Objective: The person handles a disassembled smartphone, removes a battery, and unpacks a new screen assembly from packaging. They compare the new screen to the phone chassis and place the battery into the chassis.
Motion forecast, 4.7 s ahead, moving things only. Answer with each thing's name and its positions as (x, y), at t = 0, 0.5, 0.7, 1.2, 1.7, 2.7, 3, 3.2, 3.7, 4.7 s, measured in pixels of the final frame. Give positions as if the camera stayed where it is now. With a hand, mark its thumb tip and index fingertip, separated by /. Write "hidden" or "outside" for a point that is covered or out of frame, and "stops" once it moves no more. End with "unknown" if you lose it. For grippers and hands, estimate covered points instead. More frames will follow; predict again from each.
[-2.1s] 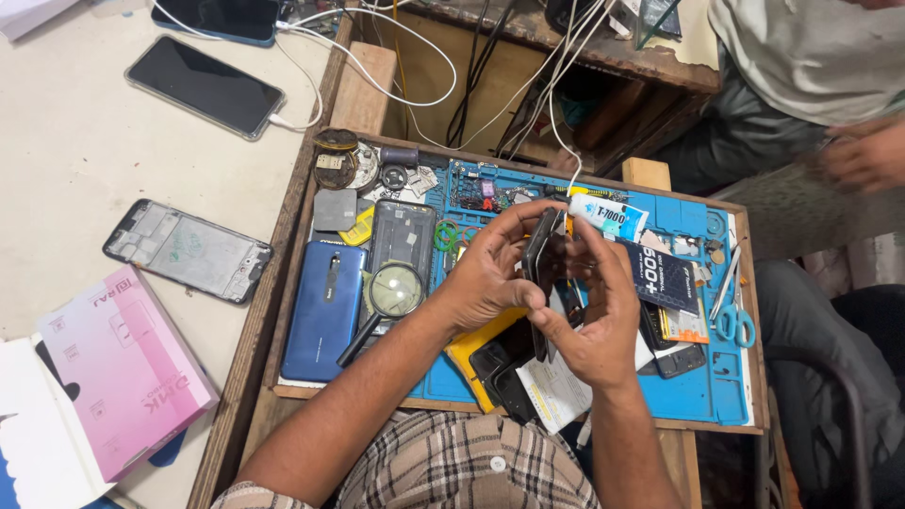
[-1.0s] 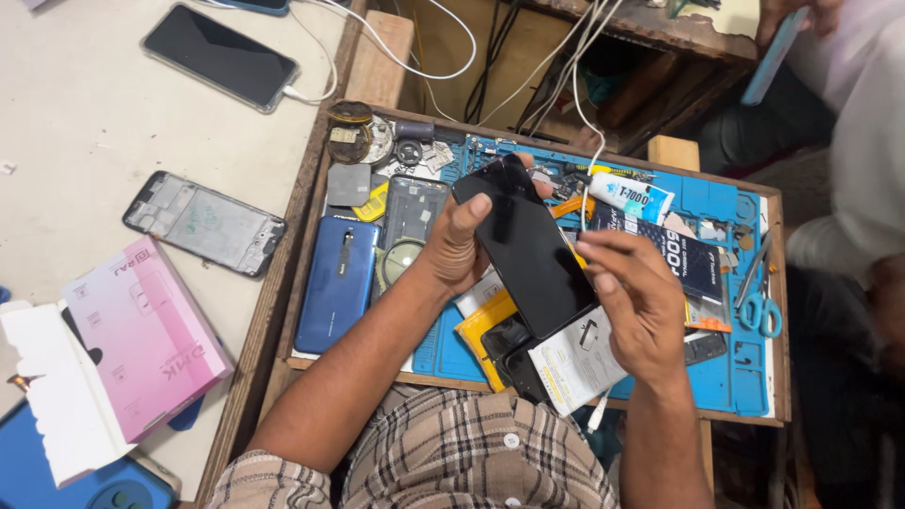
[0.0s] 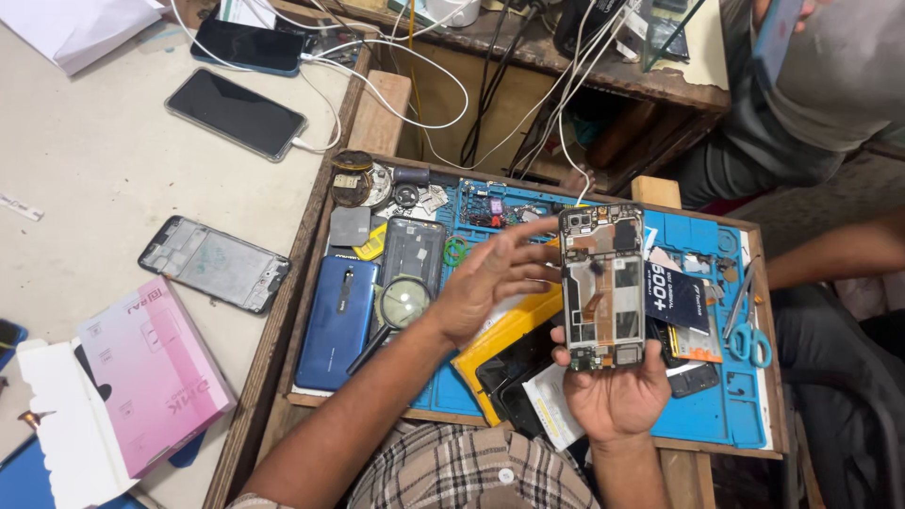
phone chassis with exposed internals: (604, 287) (558, 302) (552, 297) (549, 298) (551, 301) (552, 302) (549, 307) stops
left hand: (508, 242)/(554, 225) (526, 317)/(582, 245) (524, 307)/(577, 240) (525, 314)/(573, 244) (526, 318)/(572, 249) (539, 340)/(578, 260) (526, 295)/(559, 267) (520, 303)/(555, 276) (520, 301)/(557, 272) (517, 298)/(554, 283)
right hand: (660, 341)/(595, 302) (621, 336)/(564, 320) (640, 324)/(633, 315) (571, 327)/(589, 298) (563, 322)/(584, 308) (559, 323)/(567, 311) (552, 314)/(566, 301) (548, 312)/(568, 297) (551, 311)/(561, 287) (554, 333)/(566, 331)

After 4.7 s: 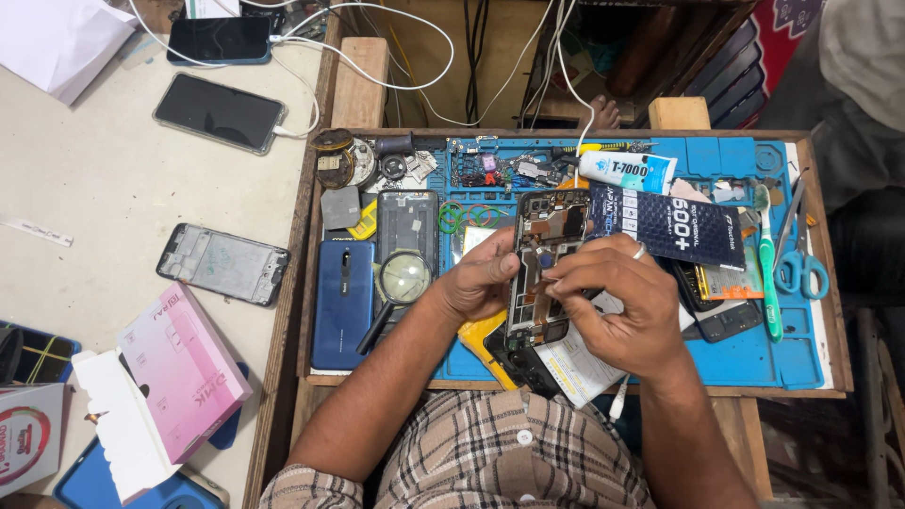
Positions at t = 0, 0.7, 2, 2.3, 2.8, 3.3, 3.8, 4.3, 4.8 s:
phone chassis with exposed internals: (546, 266) (547, 267) (500, 244) (512, 237) (616, 202) (548, 223) (406, 215) (439, 207) (439, 207)
screen panel with grey and black back: hidden hidden hidden (516, 258) (507, 254) (340, 212) (344, 209) (418, 219) (446, 248)
white Crown LCD sleeve: (587, 363) (587, 363) (587, 363) (587, 363) (587, 363) (587, 363) (587, 363) (582, 299) (626, 239)
left hand: (511, 259)/(557, 235) (516, 262)/(559, 232) (496, 260)/(531, 183) (516, 231)/(534, 209) (473, 194)/(513, 166) (263, 154)/(317, 121) (271, 158)/(323, 124) (383, 172)/(436, 153) (422, 193)/(474, 184)
right hand: (551, 291)/(560, 288) (550, 274)/(565, 265) (529, 307)/(574, 243) (541, 300)/(593, 240) (657, 284)/(719, 230) (652, 288)/(684, 235) (476, 261)/(482, 210) (614, 357)/(585, 283) (656, 253)/(669, 245)

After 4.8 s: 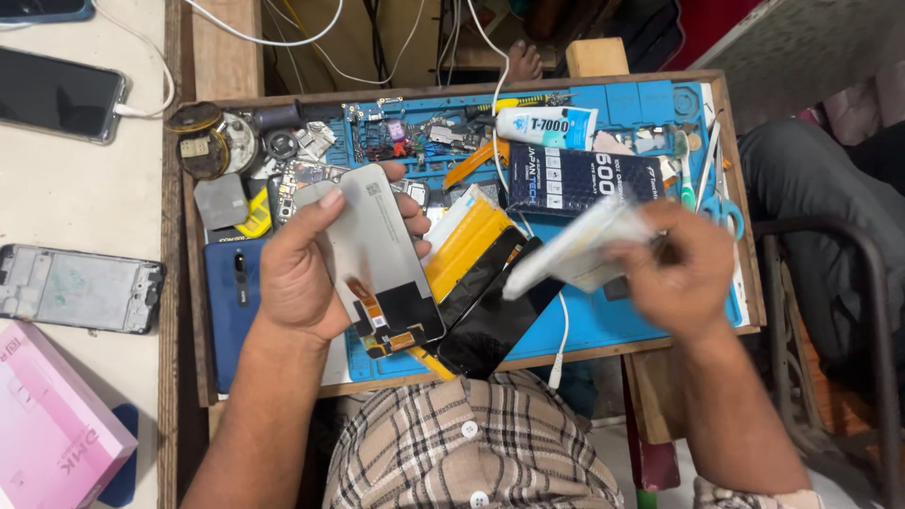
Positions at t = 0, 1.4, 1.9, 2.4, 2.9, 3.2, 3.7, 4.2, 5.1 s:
screen panel with grey and black back: (371, 260) (545, 346) (555, 345) (539, 339) (654, 217) (644, 217) (595, 200) hidden hidden
white Crown LCD sleeve: (580, 243) (495, 267) (463, 306) (462, 295) (510, 243) (499, 241) (499, 227) (472, 234) (437, 235)
left hand: (331, 199)/(397, 177) (454, 258)/(376, 78) (420, 263)/(434, 228) (480, 348)/(525, 240) (498, 287)/(490, 176) (501, 277)/(486, 173) (514, 266)/(490, 146) (515, 267)/(494, 153) (452, 303)/(438, 182)
right hand: (604, 238)/(616, 228) (536, 270)/(517, 268) (546, 296)/(537, 303) (538, 283)/(529, 288) (741, 227)/(723, 221) (727, 233)/(709, 221) (637, 205)/(679, 194) (534, 226)/(541, 214) (553, 335)/(513, 286)

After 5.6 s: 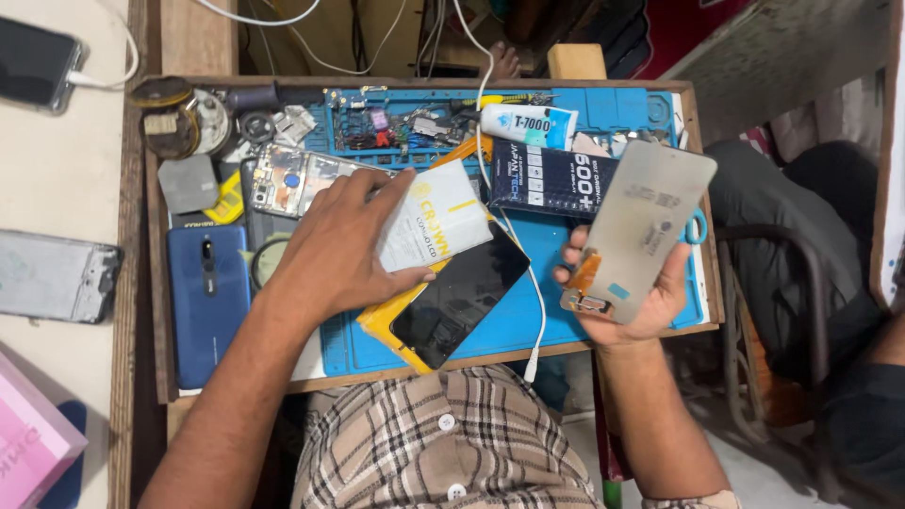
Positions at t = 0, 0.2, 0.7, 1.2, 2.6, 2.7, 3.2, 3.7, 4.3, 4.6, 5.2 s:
white Crown LCD sleeve: (424, 219) (422, 211) (425, 219) (458, 278) (433, 332) (433, 332) (433, 332) (456, 275) (476, 292) (473, 284) (318, 250)
silver-backed screen panel with orange flex cable: (636, 230) (625, 221) (603, 221) (592, 230) (534, 256) (531, 257) (529, 259) (550, 231) (540, 226) (496, 191) hidden
left hand: (424, 280)/(408, 167) (422, 275)/(400, 159) (410, 207)/(398, 132) (456, 262)/(446, 196) (507, 252)/(501, 241) (507, 250)/(501, 238) (499, 246)/(501, 227) (460, 309)/(426, 209) (455, 264)/(453, 235) (449, 258)/(428, 230) (310, 238)/(333, 187)
right hand: (694, 248)/(613, 215) (678, 239)/(602, 202) (682, 243)/(584, 208) (684, 250)/(567, 215) (515, 298)/(535, 233) (516, 295)/(538, 231) (511, 296)/(532, 240) (572, 257)/(559, 220) (542, 263)/(535, 234) (521, 308)/(482, 264) (512, 319)/(464, 257)

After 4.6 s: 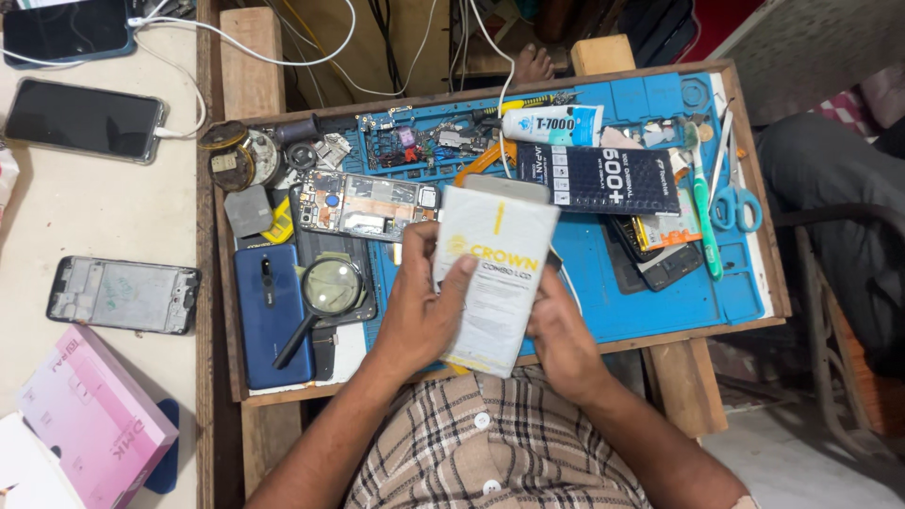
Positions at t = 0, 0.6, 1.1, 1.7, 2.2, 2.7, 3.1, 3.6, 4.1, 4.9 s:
white Crown LCD sleeve: (488, 280) (343, 257) (415, 265) (487, 293) (479, 289) (374, 278) (379, 271) (459, 253) (475, 267) (503, 347)
silver-backed screen panel with orange flex cable: (509, 191) hidden hidden hidden hidden hidden hidden (411, 250) (438, 276) (442, 279)
notched screen panel with grey back: (479, 311) (479, 304) (661, 218) (648, 230) (631, 232) (612, 246) (520, 281) (517, 346) stops
yellow padded sleeves: (495, 267) (495, 267) (495, 267) (495, 267) (495, 267) (429, 247) (417, 232) (396, 197) (391, 202) (392, 211)
left hand: (469, 258)/(450, 233) (341, 247)/(362, 200) (403, 269)/(391, 196) (470, 301)/(459, 239) (496, 321)/(455, 232) (396, 265)/(385, 230) (372, 267)/(401, 218) (464, 252)/(422, 218) (420, 239)/(418, 215) (413, 254)/(450, 225)
right hand: (539, 302)/(501, 261) (539, 315)/(486, 256) (737, 245)/(615, 219) (724, 248)/(603, 218) (704, 254)/(587, 220) (635, 277)/(595, 253) (544, 302)/(550, 261) (519, 284)/(538, 243) (541, 280)/(537, 261) (568, 289)/(589, 253)

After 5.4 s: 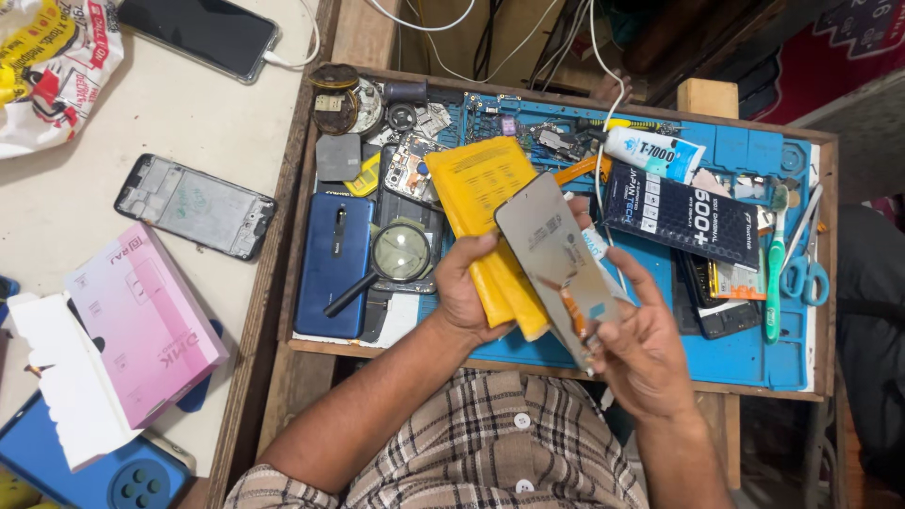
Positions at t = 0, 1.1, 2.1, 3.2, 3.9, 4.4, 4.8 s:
silver-backed screen panel with orange flex cable: (563, 269) hidden hidden (549, 300) (694, 201) (638, 236) (619, 244)
yellow padded sleeves: (488, 226) (500, 220) (508, 217) (467, 189) (537, 192) (550, 334) (569, 324)
left hand: (482, 237)/(544, 187) (451, 187)/(516, 173) (443, 178)/(521, 168) (386, 151)/(474, 118) (435, 241)/(484, 196) (516, 278)/(601, 310) (538, 307)/(612, 297)
right hand: (610, 326)/(611, 255) (556, 304)/(572, 285) (575, 277)/(587, 256) (599, 315)/(607, 311) (724, 223)/(720, 213) (676, 241)/(684, 208) (669, 241)/(655, 221)

